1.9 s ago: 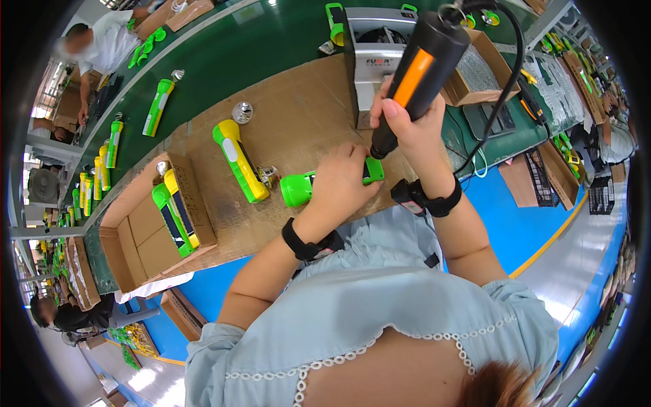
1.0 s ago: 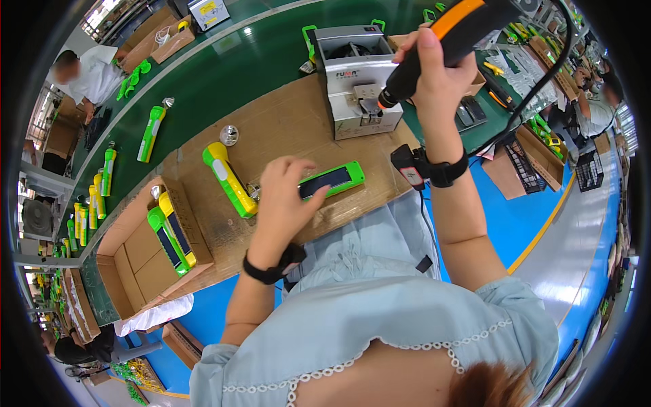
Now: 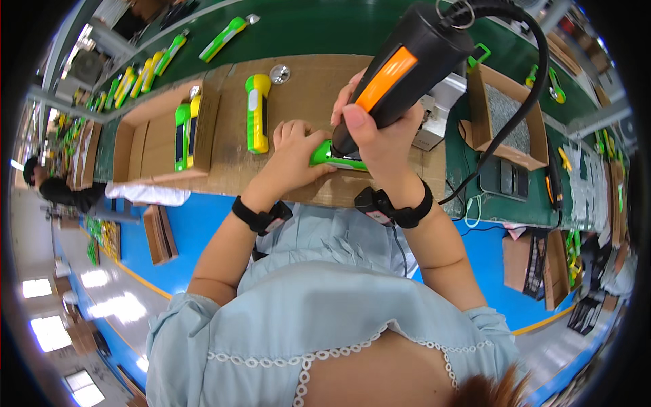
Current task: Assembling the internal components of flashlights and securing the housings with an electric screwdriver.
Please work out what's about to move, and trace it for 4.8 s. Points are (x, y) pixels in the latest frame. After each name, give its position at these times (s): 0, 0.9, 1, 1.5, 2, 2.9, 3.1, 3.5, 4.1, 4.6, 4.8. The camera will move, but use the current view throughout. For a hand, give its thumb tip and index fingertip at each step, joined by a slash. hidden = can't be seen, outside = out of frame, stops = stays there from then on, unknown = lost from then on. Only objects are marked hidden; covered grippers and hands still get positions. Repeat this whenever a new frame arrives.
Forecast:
black and orange electric screwdriver: (399, 79) (373, 97) (371, 98) (364, 97) (370, 98) (477, 59) (438, 79) (355, 81) (355, 69) (348, 98) (348, 95)
green-backed solar flashlight: (336, 155) (340, 159) (340, 159) (336, 154) (328, 153) (330, 165) (327, 166) (322, 164) (325, 156) (332, 171) (329, 166)
left hand: (330, 169)/(330, 137) (337, 168)/(333, 139) (338, 167)/(334, 139) (339, 166)/(337, 135) (338, 169)/(335, 139) (321, 179)/(322, 149) (321, 179)/(319, 149) (324, 177)/(320, 147) (325, 173)/(324, 142) (330, 183)/(329, 150) (324, 180)/(326, 148)
right hand: (339, 108)/(354, 84) (337, 99)/(346, 82) (336, 101)/(346, 83) (328, 108)/(341, 89) (314, 125)/(336, 101) (439, 39)/(449, 49) (411, 66)/(415, 62) (308, 97)/(332, 76) (313, 87)/(330, 72) (313, 115)/(324, 98) (312, 113)/(324, 97)

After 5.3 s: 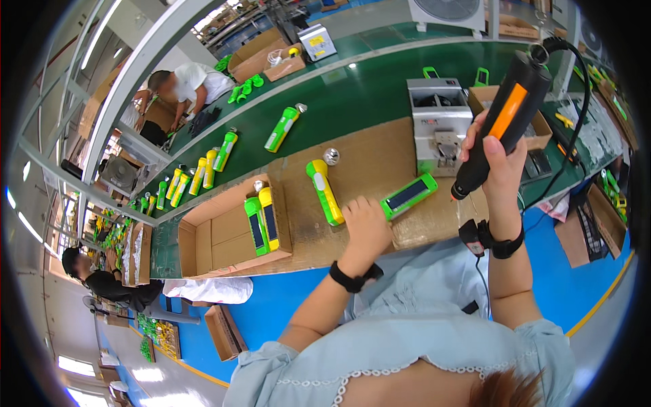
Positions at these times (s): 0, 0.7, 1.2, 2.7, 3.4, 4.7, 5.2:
black and orange electric screwdriver: (503, 120) (476, 149) (478, 148) (470, 91) (471, 136) (440, 168) (442, 171)
green-backed solar flashlight: (399, 202) (369, 125) (378, 114) stops
yellow-backed solar flashlight: (324, 191) (324, 191) (324, 191) (324, 191) (334, 203) (361, 218) (363, 216)
left hand: (387, 226)/(374, 209) (372, 151)/(350, 145) (335, 301)/(333, 306) (322, 272)/(321, 272) (344, 223)/(347, 205) (407, 228)/(395, 199) (406, 229)/(395, 209)
right hand: (483, 136)/(478, 119) (451, 174)/(462, 142) (449, 169)/(462, 145) (444, 95)/(452, 93) (454, 154)/(449, 135) (409, 198)/(414, 170) (417, 201)/(421, 169)

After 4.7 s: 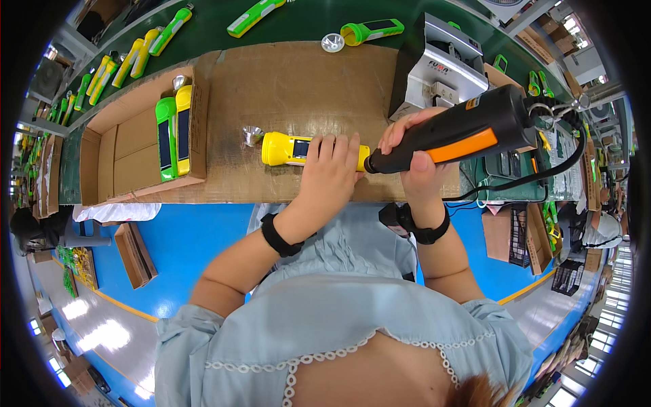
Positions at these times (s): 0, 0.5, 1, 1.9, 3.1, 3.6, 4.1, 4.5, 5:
black and orange electric screwdriver: (456, 132) (456, 136) (553, 153) (517, 91) (472, 115) (457, 116) (448, 108) (430, 97) (535, 106)
green-backed solar flashlight: (372, 31) (372, 31) (379, 28) (403, 11) stops
yellow-backed solar flashlight: (314, 153) (322, 153) (387, 146) (337, 152) (310, 168) (309, 170) (311, 162) (313, 158) (332, 154)
left hand: (359, 174)/(356, 136) (357, 174)/(352, 147) (341, 51)/(342, 54) (350, 163)/(353, 135) (348, 186)/(348, 164) (349, 188)/(351, 165) (352, 182)/(359, 154) (360, 177)/(356, 149) (362, 182)/(365, 145)
right hand: (401, 150)/(414, 116) (415, 161)/(427, 120) (533, 157)/(531, 125) (505, 84)/(489, 72) (497, 138)/(441, 95) (481, 137)/(432, 98) (416, 122)/(421, 92) (378, 120)/(391, 94) (518, 96)/(522, 82)

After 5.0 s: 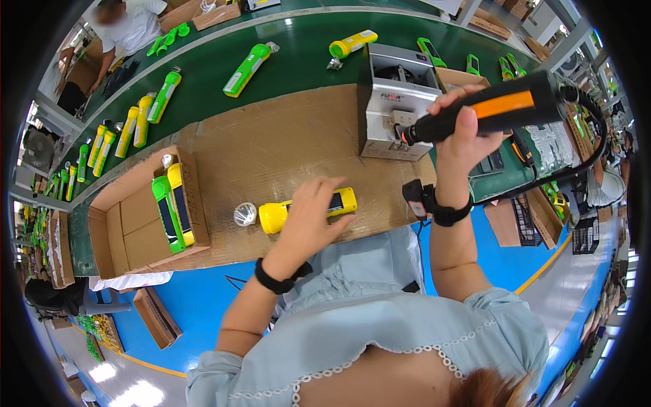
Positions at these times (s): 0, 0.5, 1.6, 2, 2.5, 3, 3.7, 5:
black and orange electric screwdriver: (483, 110) (462, 85) (399, 161) (393, 155) (493, 119) (458, 101) (385, 121) (475, 111)
yellow-backed solar flashlight: (308, 209) (321, 206) (332, 198) (335, 198) (350, 192) (353, 197) (344, 196) (329, 59)
left hand: (347, 220)/(342, 187) (302, 224)/(297, 197) (338, 210)/(330, 187) (330, 211)/(327, 188) (329, 213)/(326, 187) (328, 214)/(328, 187) (324, 213)/(326, 182) (317, 77)/(292, 70)
right hand: (462, 109)/(467, 89) (442, 81)/(436, 76) (349, 192)/(362, 148) (342, 194)/(356, 150) (489, 112)/(481, 91) (446, 92)/(432, 89) (349, 148)/(349, 122) (467, 124)/(468, 90)

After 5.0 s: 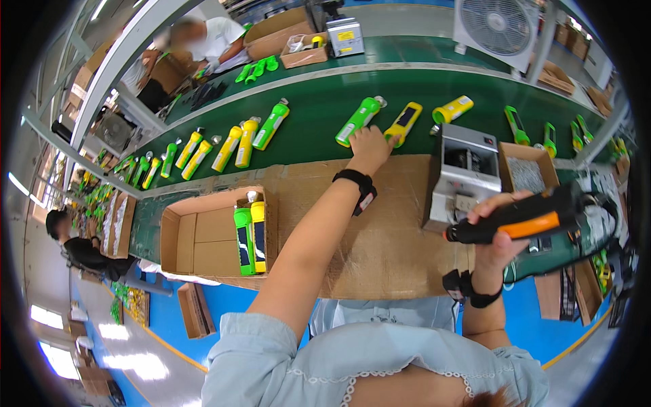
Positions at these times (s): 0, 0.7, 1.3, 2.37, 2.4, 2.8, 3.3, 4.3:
black and orange electric screwdriver: (514, 219) (545, 222) (532, 263) (512, 230) (511, 234) (507, 251) (497, 254) (473, 240)
yellow-backed solar flashlight: (403, 124) (421, 123) stops
yellow-backed solar flashlight: (358, 121) (290, 123) (340, 257) (371, 249) (376, 258) (391, 260) (388, 263) (381, 281)
yellow-backed solar flashlight: (271, 125) (282, 117) (306, 253) (306, 214) stops
left hand: (391, 141)/(368, 130) (289, 123)/(289, 125) (294, 235)/(322, 249) (375, 251)/(370, 232) (386, 258)/(381, 239) (383, 245)/(387, 243) (385, 250)/(385, 248) (384, 266)/(379, 253)
right hand: (501, 236)/(516, 191) (532, 249)/(548, 200) (511, 258)/(523, 243) (496, 225)/(501, 209) (492, 231)/(500, 212) (485, 254)/(497, 225) (474, 261)/(489, 228) (448, 250)/(459, 228)

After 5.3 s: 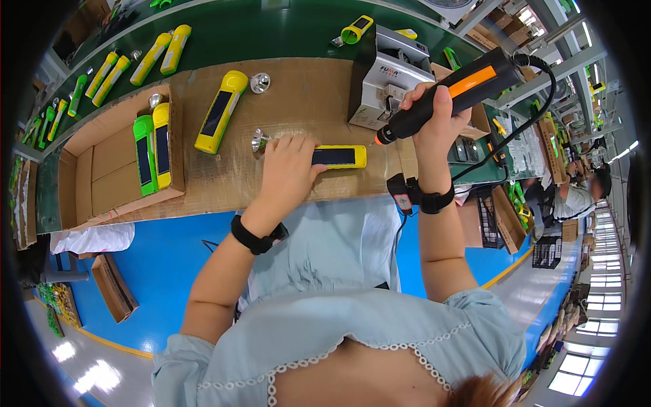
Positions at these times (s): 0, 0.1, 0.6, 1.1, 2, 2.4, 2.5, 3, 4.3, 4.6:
black and orange electric screwdriver: (452, 95) (447, 98) (436, 97) (410, 91) (453, 68) (436, 124) (422, 115) (384, 116) (360, 100) (348, 103)
left hand: (322, 167)/(318, 145) (321, 167)/(317, 145) (321, 167)/(316, 145) (320, 163)/(313, 142) (302, 173)/(297, 145) (313, 171)/(306, 145) (314, 171)/(307, 145) (313, 170)/(306, 143) (299, 172)/(299, 146) (295, 174)/(299, 146)
right hand: (436, 81)/(435, 82) (430, 90)/(431, 86) (415, 88)/(419, 84) (387, 94)/(392, 84) (443, 55)/(460, 52) (427, 118)/(436, 98) (415, 104)/(426, 85) (390, 112)/(391, 83) (314, 110)/(337, 88) (305, 116)/(331, 93)

